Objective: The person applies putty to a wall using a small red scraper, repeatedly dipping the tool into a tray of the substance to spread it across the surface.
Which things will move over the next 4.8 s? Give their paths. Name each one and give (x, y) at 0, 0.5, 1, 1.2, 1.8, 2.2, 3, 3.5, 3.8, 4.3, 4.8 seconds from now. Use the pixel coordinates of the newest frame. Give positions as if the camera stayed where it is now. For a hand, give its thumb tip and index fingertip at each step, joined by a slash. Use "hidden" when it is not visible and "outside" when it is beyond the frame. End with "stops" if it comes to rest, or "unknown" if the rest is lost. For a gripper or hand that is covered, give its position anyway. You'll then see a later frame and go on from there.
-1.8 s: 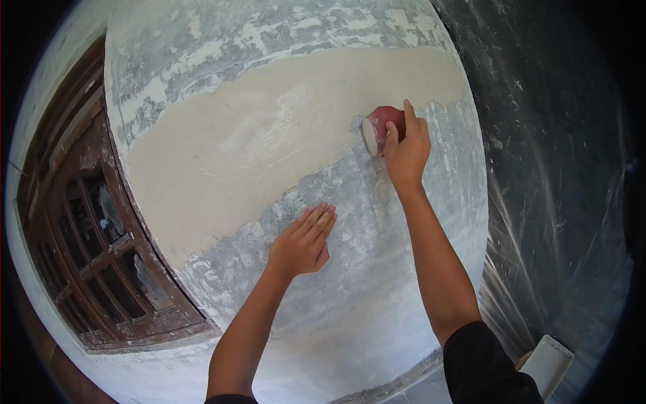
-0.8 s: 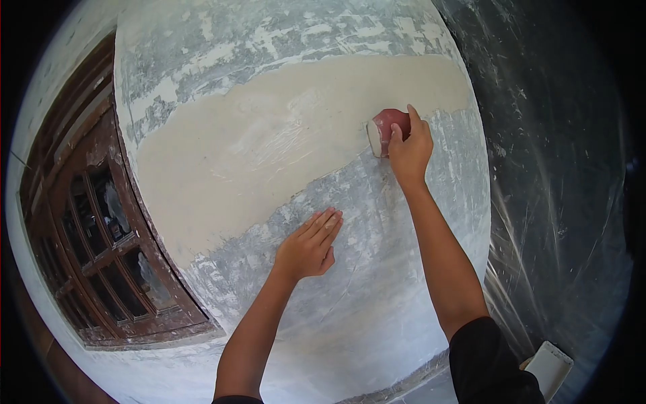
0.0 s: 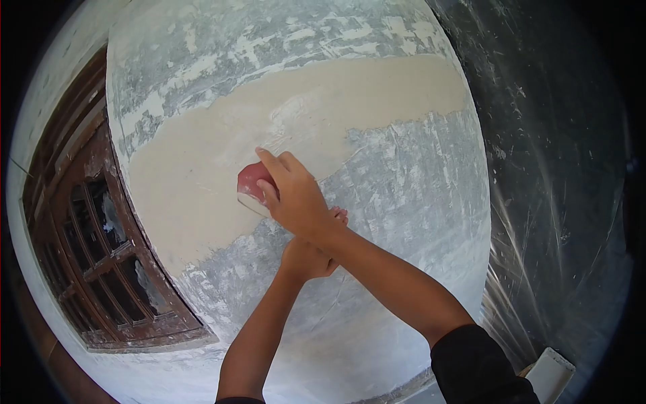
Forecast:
small red putty scraper: (257, 188) (311, 153) (330, 155) (362, 150) (375, 127) (354, 132) (301, 171) (376, 133) (358, 145) (447, 187) (514, 263)
left hand: (334, 248)/(344, 219) (333, 249)/(342, 221) (331, 247)/(343, 219) (331, 246)/(345, 219) (336, 243)/(349, 217) (353, 239)/(364, 213) (355, 242)/(358, 225) (353, 237)/(362, 213) (352, 238)/(364, 211) (411, 253)/(418, 233) (485, 314)/(490, 309)
right hand: (262, 186)/(260, 152) (318, 146)/(325, 115) (339, 150)/(346, 120) (370, 144)/(382, 121) (383, 120)/(393, 97) (361, 126)/(368, 103) (307, 169)/(309, 141) (377, 128)/(390, 107) (367, 137)/(377, 117) (460, 177)/(464, 159) (525, 257)/(530, 244)

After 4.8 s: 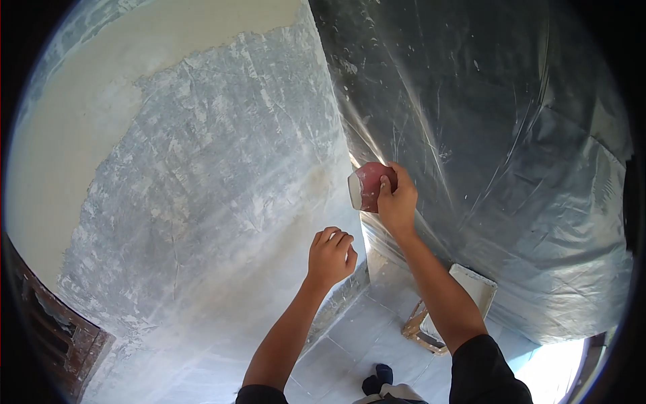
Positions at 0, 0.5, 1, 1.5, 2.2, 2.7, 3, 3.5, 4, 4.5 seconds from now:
small red putty scraper: (371, 187) (437, 270) (464, 315) (465, 334) (465, 337) (462, 336) stops
left hand: (347, 248)/(351, 242) (402, 298)/(407, 286) (433, 336)/(435, 322) (434, 355)/(435, 341) (444, 343)/(438, 341) stops
right hand: (385, 179)/(390, 164) (447, 268)/(453, 256) (473, 313)/(475, 310) (472, 334)/(473, 329) (471, 340)/(468, 333) (468, 337)/(465, 334) (464, 334)/(462, 329) stops

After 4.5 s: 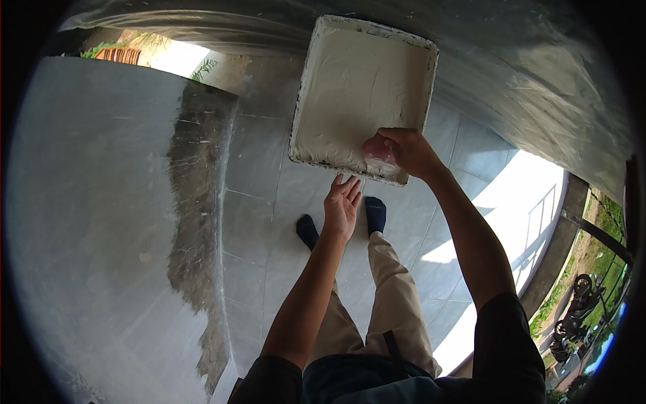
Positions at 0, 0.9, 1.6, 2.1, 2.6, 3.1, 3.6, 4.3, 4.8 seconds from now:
small red putty scraper: (382, 153) (383, 156) (385, 159) (353, 109) (120, 12) hidden hidden hidden hidden
left hand: (345, 182)/(342, 172) (344, 185)/(339, 175) (337, 185)/(331, 176) (279, 159)/(261, 147) (77, 161)/(46, 143) unknown
right hand: (387, 144)/(379, 132) (383, 142)/(375, 132) (388, 144)/(381, 135) (360, 89)/(346, 80) unknown

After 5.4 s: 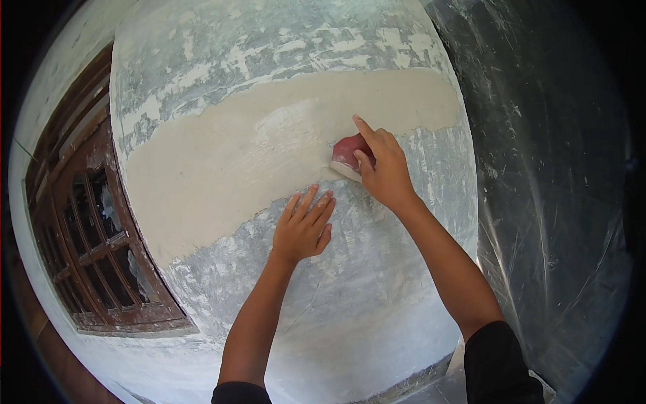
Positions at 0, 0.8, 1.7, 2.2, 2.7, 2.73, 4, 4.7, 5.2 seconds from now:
small red putty scraper: (352, 158) (346, 132) (355, 136) (343, 143) (335, 158) (328, 164) (310, 163) (363, 148) (368, 142)
right hand: (363, 155)/(356, 119) (353, 126)/(356, 98) (360, 131)/(373, 107) (350, 139)/(360, 116) (344, 153)/(348, 131) (344, 154)/(347, 131) (317, 159)/(321, 131) (364, 144)/(379, 123) (376, 139)/(393, 119)

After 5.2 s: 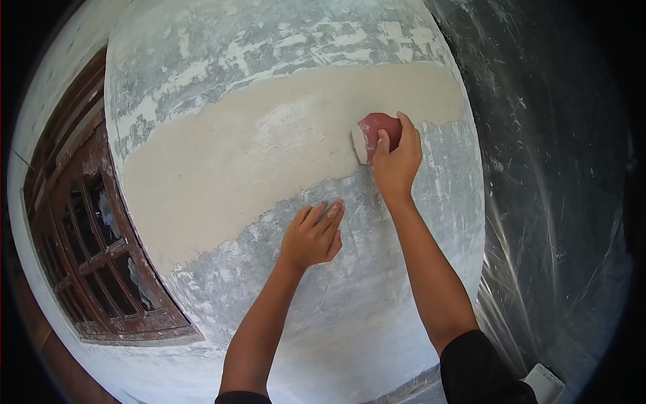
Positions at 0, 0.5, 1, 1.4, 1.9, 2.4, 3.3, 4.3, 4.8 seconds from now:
small red putty scraper: (376, 137) (336, 152) (316, 170) (340, 159) (368, 152) (387, 139) (353, 163) (401, 141) (374, 157)
right hand: (383, 134)/(401, 113) (343, 147)/(356, 121) (322, 167)/(328, 138) (349, 154)/(356, 128) (367, 151)/(370, 129) (393, 134)/(407, 116) (360, 156)/(366, 132) (401, 137)/(413, 119) (381, 150)/(391, 128)

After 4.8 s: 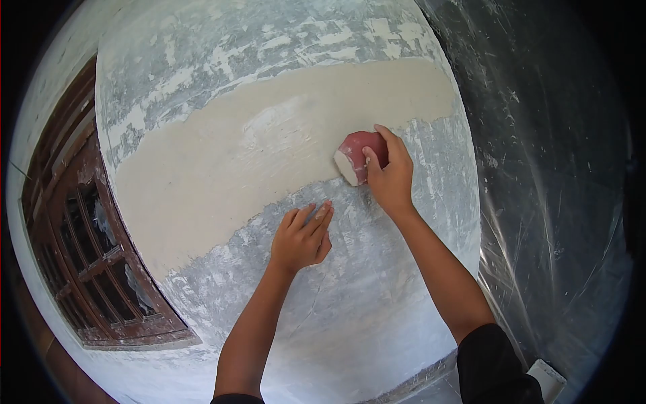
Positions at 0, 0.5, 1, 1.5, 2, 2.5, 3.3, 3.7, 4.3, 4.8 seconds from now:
small red putty scraper: (360, 158) (318, 164) (335, 153) (339, 157) (375, 150) (373, 138) (353, 151) (344, 152) (390, 138) (368, 156)
right hand: (368, 150)/(377, 127) (324, 158)/(330, 133) (343, 146)/(351, 123) (346, 151)/(357, 128) (379, 143)/(393, 123) (381, 130)/(395, 109) (360, 143)/(368, 120) (350, 145)/(358, 121) (396, 132)/(410, 116) (377, 150)/(392, 128)

